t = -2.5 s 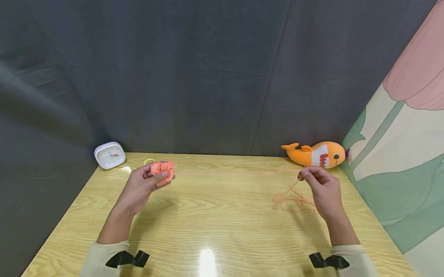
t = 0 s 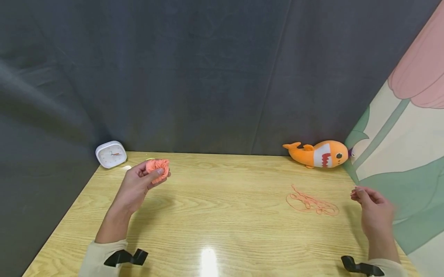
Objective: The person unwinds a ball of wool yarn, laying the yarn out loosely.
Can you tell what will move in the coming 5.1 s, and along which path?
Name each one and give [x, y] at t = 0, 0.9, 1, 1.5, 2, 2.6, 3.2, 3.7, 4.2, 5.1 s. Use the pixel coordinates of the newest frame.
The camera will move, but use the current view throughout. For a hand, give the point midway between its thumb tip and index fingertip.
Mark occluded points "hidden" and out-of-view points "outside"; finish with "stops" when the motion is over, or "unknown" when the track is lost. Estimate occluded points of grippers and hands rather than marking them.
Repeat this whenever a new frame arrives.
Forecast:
coral orange ball of yarn: [158, 169] [162, 170] [165, 169] [180, 164] [180, 165] [181, 166] [181, 166] [180, 166] stops
left hand: [169, 167] [174, 167] [177, 166] [190, 162] [189, 163] [191, 164] [191, 164] [190, 164] stops
right hand: [360, 188] [317, 181] [312, 177] [267, 170] [219, 176] [201, 184] [223, 176] [237, 170] [246, 175] [264, 173]

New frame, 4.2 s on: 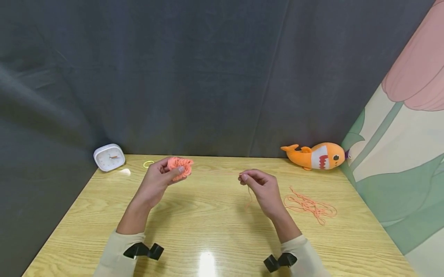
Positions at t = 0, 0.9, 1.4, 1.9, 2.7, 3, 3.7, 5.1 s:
coral orange ball of yarn: [180, 168] [178, 167] [178, 167] [176, 165] [173, 165] [173, 165] [168, 165] [166, 164]
left hand: [189, 165] [187, 164] [187, 164] [185, 163] [182, 162] [182, 162] [178, 161] [175, 161]
right hand: [246, 176] [264, 174] [275, 169] [289, 170] [317, 173] [330, 174] [354, 177] [330, 192]

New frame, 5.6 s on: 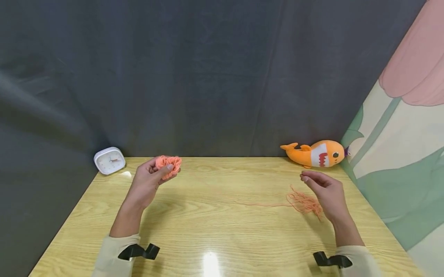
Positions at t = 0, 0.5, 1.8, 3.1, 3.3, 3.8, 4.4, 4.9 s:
right hand: [308, 176] [255, 168] [207, 179] [248, 172] [257, 171] [278, 169] [296, 171] [314, 171]

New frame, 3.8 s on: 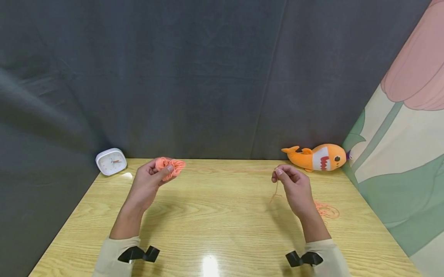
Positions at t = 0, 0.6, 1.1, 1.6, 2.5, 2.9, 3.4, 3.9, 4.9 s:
coral orange ball of yarn: [169, 168] [167, 167] [167, 167] [166, 167] [164, 166] [158, 165] [162, 165] stops
left hand: [178, 165] [177, 165] [176, 165] [176, 165] [172, 163] [167, 162] [171, 163] stops
right hand: [280, 172] [297, 174] [315, 174] [329, 175] [359, 180] [366, 181] [338, 187] [326, 185] [249, 175]

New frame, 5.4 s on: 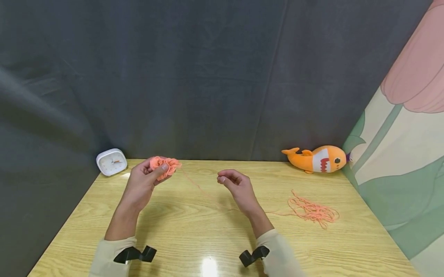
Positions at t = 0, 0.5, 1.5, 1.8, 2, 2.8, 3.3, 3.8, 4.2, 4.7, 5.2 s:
right hand: [224, 177] [202, 183] [229, 179] [240, 178] [249, 178] [274, 178] [286, 178] [302, 178] [319, 179] [345, 182] [356, 188]

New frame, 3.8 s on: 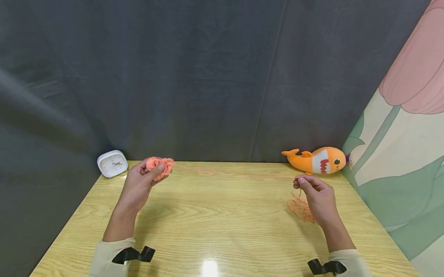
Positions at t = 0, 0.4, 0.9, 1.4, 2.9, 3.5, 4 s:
right hand: [302, 179] [318, 180] [344, 183] [355, 189] [301, 174] [251, 169] [219, 173]

